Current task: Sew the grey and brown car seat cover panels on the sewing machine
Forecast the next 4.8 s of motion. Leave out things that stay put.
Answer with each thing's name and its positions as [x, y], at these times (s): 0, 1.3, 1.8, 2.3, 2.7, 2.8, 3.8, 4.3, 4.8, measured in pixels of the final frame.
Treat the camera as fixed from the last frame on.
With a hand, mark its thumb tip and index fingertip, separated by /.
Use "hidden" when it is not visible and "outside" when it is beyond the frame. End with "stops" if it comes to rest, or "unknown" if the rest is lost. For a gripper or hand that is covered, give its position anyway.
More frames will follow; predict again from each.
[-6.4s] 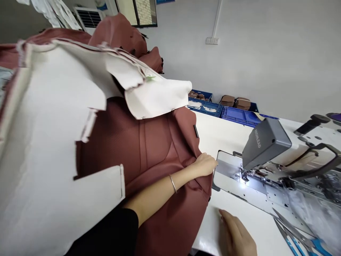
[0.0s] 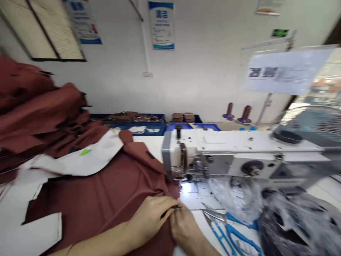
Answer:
brown leather seat cover with white backing: [104, 196] [116, 204] [120, 209] [119, 207] [117, 203] [120, 203] [119, 207] [121, 209] [122, 209]
left hand: [174, 208]/[182, 208] [175, 197]/[176, 195] [176, 197]/[176, 196] [175, 196]/[175, 195] [162, 206]/[160, 205] [158, 209]/[155, 209] [176, 199]/[178, 196] [179, 201]/[177, 198] [179, 202]/[177, 201]
right hand: [169, 218]/[169, 210] [175, 226]/[172, 215] [176, 224]/[172, 215] [177, 217]/[172, 207] [180, 212]/[174, 203] [180, 213]/[174, 204] [180, 227]/[173, 217] stops

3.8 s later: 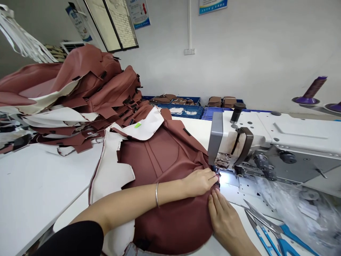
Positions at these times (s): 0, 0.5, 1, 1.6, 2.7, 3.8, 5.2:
brown leather seat cover with white backing: [163, 171] [164, 171] [166, 171] [166, 169] [166, 157] hidden hidden
left hand: [214, 183]/[216, 181] [216, 185]/[214, 181] [216, 187]/[213, 184] [216, 181]/[212, 180] [212, 166]/[212, 170] unknown
right hand: [217, 210]/[209, 198] [216, 209]/[209, 197] [216, 209]/[209, 197] [216, 207]/[210, 194] [214, 200]/[207, 188] unknown

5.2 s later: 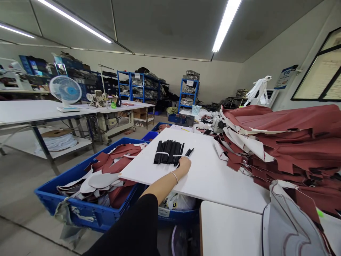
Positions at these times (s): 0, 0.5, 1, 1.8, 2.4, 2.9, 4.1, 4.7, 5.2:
grey fabric seat cover panel: [288, 228] [288, 228] [288, 228] [288, 228] [288, 228] [288, 228] outside outside outside
long black plastic strip: [186, 156] [192, 177] hidden hidden hidden hidden hidden hidden hidden
left hand: [190, 163]/[188, 160] [191, 181]/[193, 183] unknown

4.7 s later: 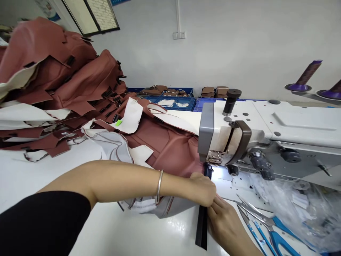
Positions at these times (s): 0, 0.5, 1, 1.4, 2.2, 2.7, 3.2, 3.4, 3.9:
grey fabric seat cover panel: [118, 153] [121, 150] [104, 159] hidden hidden hidden hidden hidden hidden
brown leather seat cover with white backing: [163, 146] [161, 143] [160, 150] [150, 171] [147, 171] [144, 173] [147, 167] [149, 165] [152, 169]
long black plastic strip: [204, 206] [207, 199] [209, 186] [209, 188] [208, 186] [208, 186] [209, 185] [212, 180] [211, 182]
left hand: [207, 197]/[206, 200] [209, 191]/[209, 193] [182, 210]/[178, 206] [201, 247]/[198, 224] [191, 254]/[192, 243] outside [197, 235]/[195, 228] [212, 223]/[209, 200] [209, 221]/[205, 191]
right hand: [210, 207]/[200, 208] [212, 197]/[199, 187] [216, 196]/[202, 179] [212, 210]/[206, 205] [198, 234]/[193, 229] [196, 232]/[197, 243] outside/[188, 247] outside/[194, 238] outside/[200, 234]

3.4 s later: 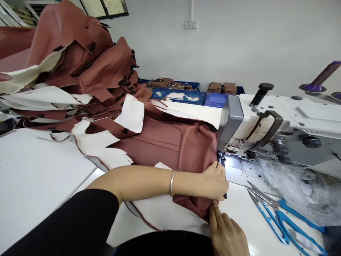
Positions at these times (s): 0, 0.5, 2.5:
brown leather seat cover with white backing: [168, 149] [170, 153] [176, 131]
left hand: [225, 199]/[222, 182] [222, 198]/[218, 174] unknown
right hand: [219, 223]/[209, 209] [225, 223]/[215, 207] [229, 173]/[220, 161]

